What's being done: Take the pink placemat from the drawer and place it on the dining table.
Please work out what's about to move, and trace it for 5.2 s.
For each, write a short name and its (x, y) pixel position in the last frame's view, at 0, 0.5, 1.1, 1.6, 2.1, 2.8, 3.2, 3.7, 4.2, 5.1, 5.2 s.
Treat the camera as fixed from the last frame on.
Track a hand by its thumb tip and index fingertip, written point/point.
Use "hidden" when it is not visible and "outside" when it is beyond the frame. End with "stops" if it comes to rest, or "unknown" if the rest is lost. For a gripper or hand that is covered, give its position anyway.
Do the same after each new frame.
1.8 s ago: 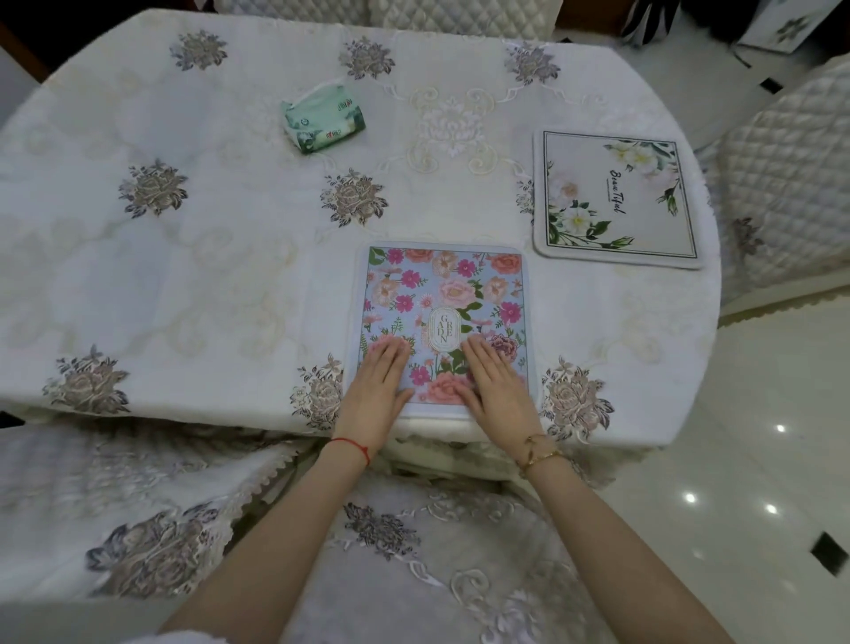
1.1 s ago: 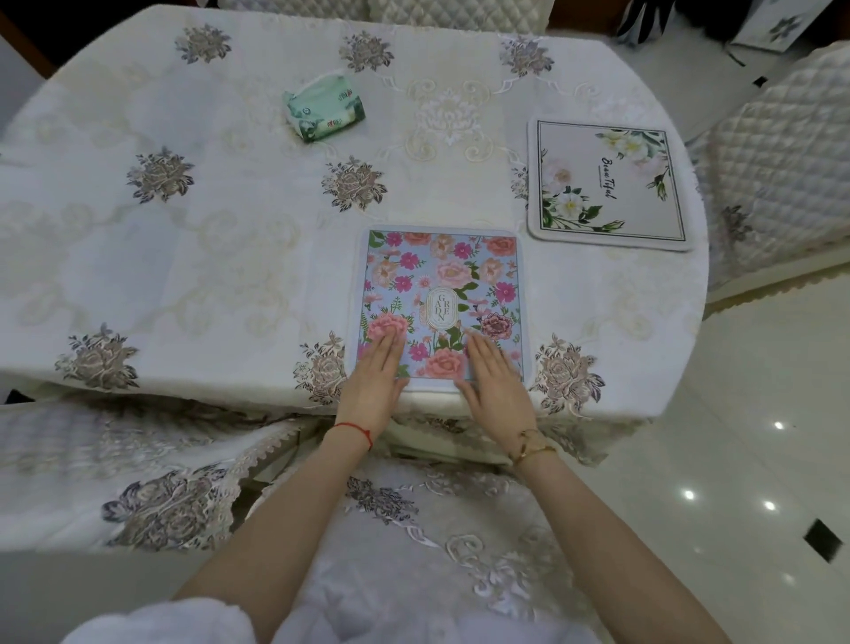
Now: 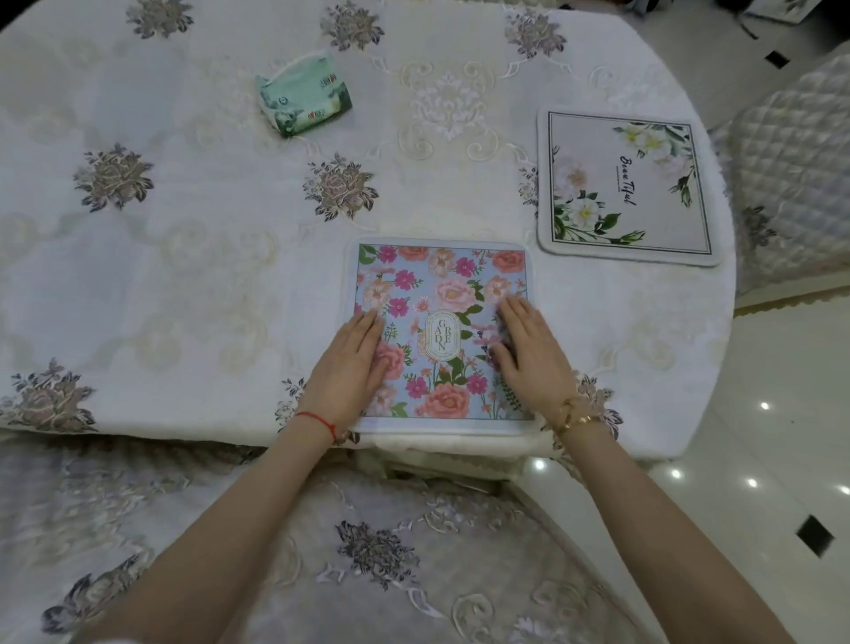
left hand: (388, 355)/(377, 315) (407, 284)/(392, 241) (419, 322)/(406, 280) (409, 382)/(395, 335) (360, 416)/(343, 369) (383, 397)/(370, 353) (406, 340)/(388, 294) (413, 284)/(406, 244) (374, 299)/(347, 261) (371, 442)/(366, 398) (387, 452)/(386, 412)
right hand: (494, 339)/(504, 299) (460, 284)/(475, 241) (446, 321)/(460, 278) (448, 380)/(464, 331) (510, 410)/(524, 366) (501, 388)/(512, 343) (458, 337)/(471, 293) (431, 284)/(437, 246) (509, 305)/(533, 269) (557, 448)/(564, 411) (571, 471)/(576, 435)

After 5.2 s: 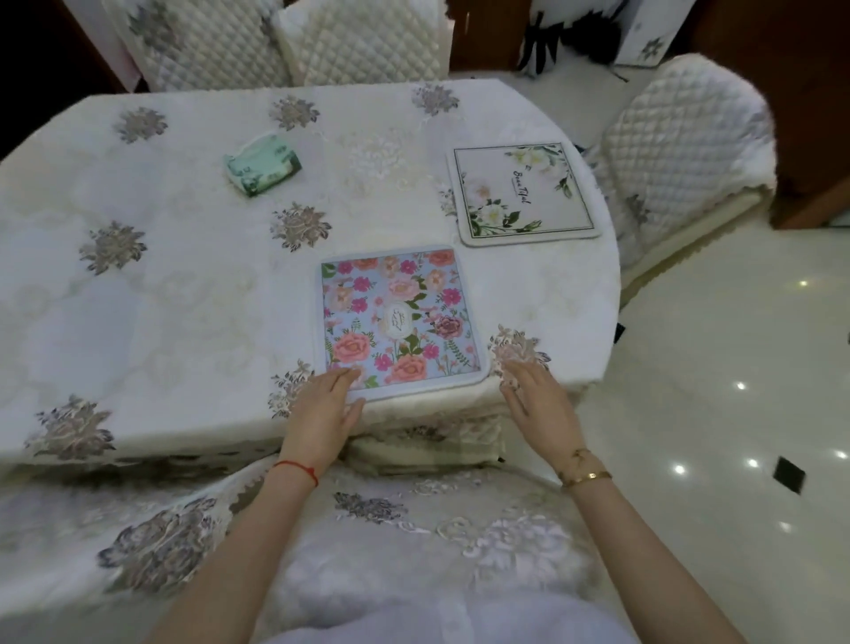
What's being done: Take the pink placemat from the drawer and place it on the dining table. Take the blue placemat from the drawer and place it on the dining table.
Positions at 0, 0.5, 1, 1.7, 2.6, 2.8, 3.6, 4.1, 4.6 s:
left hand: (361, 399)/(356, 371) (511, 441)/(514, 409) (804, 559)/(798, 523) outside (819, 64)/(807, 62) (761, 54)/(750, 53) outside outside outside
right hand: (507, 388)/(507, 363) (684, 516)/(691, 489) outside outside outside (844, 50)/(836, 48) outside outside outside

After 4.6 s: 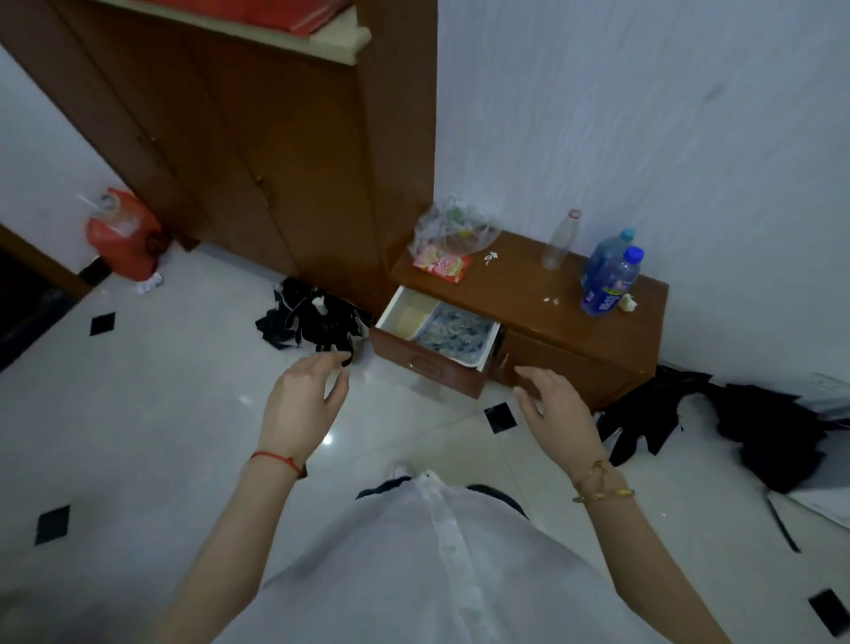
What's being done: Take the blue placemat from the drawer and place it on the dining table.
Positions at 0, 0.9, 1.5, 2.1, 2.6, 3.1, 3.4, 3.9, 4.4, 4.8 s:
blue floral placemat with lettered border: (456, 329) (456, 329) (456, 329) (449, 337) (445, 331) (436, 318) (447, 282) (480, 271) (538, 354) (594, 621)
left hand: (342, 377)/(343, 358) (388, 229)/(392, 222) (411, 297)/(413, 294) (415, 335)/(409, 336) (408, 327)/(404, 324) (390, 311)/(388, 304) (394, 271)/(401, 260) (422, 241)/(440, 224) (500, 290)/(529, 282) (590, 495)/(635, 512)
right hand: (521, 391)/(520, 372) (495, 266)/(497, 260) (481, 325)/(488, 324) (476, 343)/(489, 337) (475, 343)/(481, 340) (474, 344)/(481, 341) (490, 320)/(501, 314) (508, 328)/(524, 325) (516, 435)/(536, 448) outside

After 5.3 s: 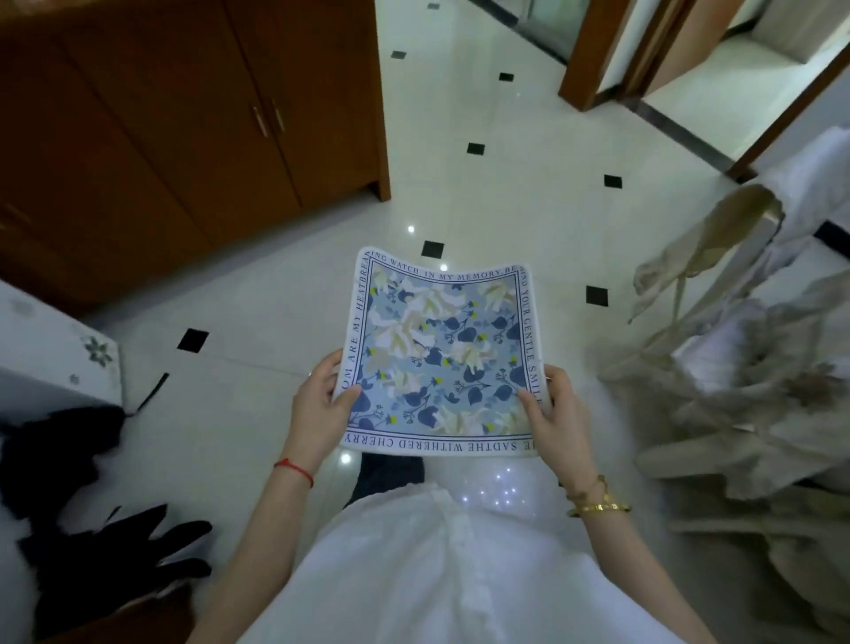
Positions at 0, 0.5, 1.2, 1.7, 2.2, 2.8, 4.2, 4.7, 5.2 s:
blue floral placemat with lettered border: (440, 357) (513, 179) (627, 84) (694, 53) (804, 27) outside outside outside outside
left hand: (359, 387)/(355, 353) (448, 176)/(454, 151) (579, 70)/(592, 47) (653, 34)/(661, 23) (770, 2)/outside outside outside outside outside
right hand: (522, 391)/(532, 373) (567, 217)/(579, 209) (666, 114)/(676, 112) (726, 74)/(736, 75) (818, 50)/(831, 53) outside outside outside outside

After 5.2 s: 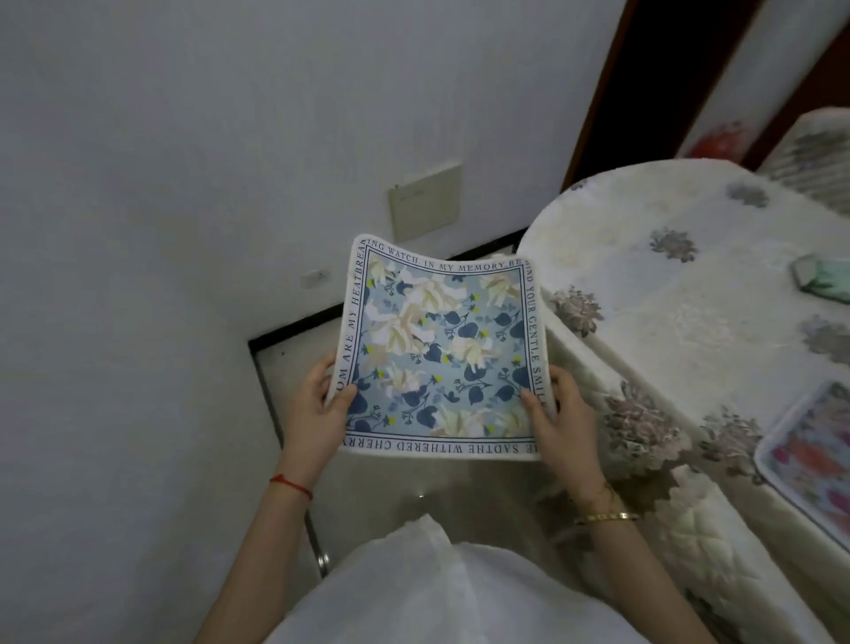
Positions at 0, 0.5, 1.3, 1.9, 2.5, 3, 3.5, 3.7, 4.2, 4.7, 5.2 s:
blue floral placemat with lettered border: (441, 355) (558, 276) (649, 309) stops
left hand: (353, 385)/(350, 351) (483, 255)/(488, 233) (599, 269)/(607, 260) (595, 276)/(606, 260) (660, 271)/(673, 260) (646, 269)/(652, 250) (656, 283)/(667, 265) (630, 278)/(642, 258) (612, 303)/(629, 282) (607, 308)/(624, 285) (587, 295)/(599, 279)
right hand: (523, 391)/(532, 373) (611, 319)/(631, 311) (681, 343)/(699, 348) (678, 351)/(693, 358) (679, 285)/(696, 279) (703, 309)/(735, 307) (669, 302)/(697, 297) (691, 324)/(722, 323) (644, 320)/(670, 319) (624, 325)/(659, 318) (668, 359)/(704, 353)

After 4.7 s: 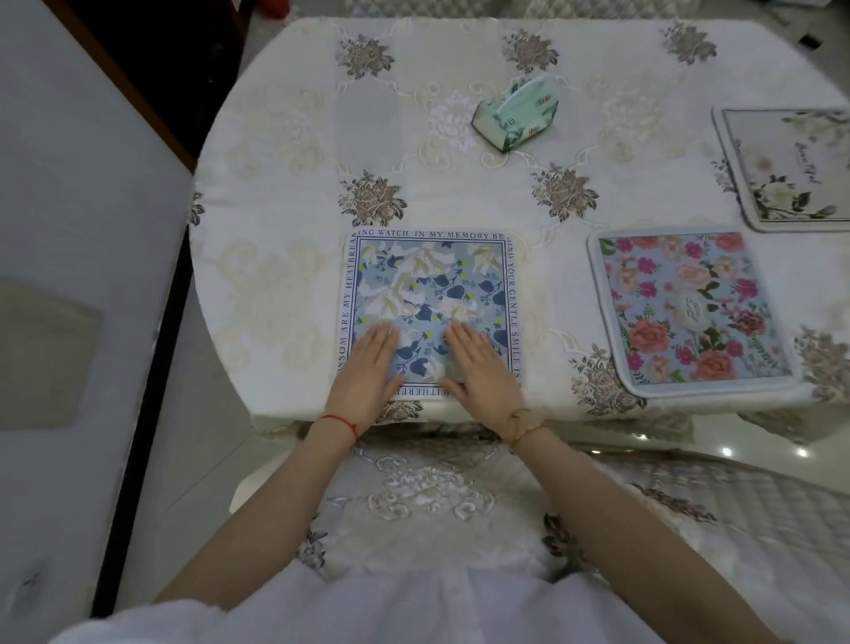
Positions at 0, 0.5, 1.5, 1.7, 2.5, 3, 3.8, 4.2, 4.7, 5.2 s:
left hand: (404, 372)/(390, 326) (373, 382)/(359, 341) (411, 264)/(404, 230) (408, 261)/(399, 226) (388, 293)/(370, 252) (404, 344)/(387, 300) (401, 381)/(382, 331) (363, 380)/(343, 334) (376, 356)/(356, 309) (393, 296)/(380, 254)
right hand: (439, 377)/(453, 329) (506, 374)/(520, 331) (426, 267)/(433, 233) (420, 265)/(426, 230) (458, 294)/(475, 254) (439, 344)/(456, 300) (446, 391)/(461, 338) (504, 375)/(521, 331) (476, 356)/(489, 313) (438, 281)/(448, 241)

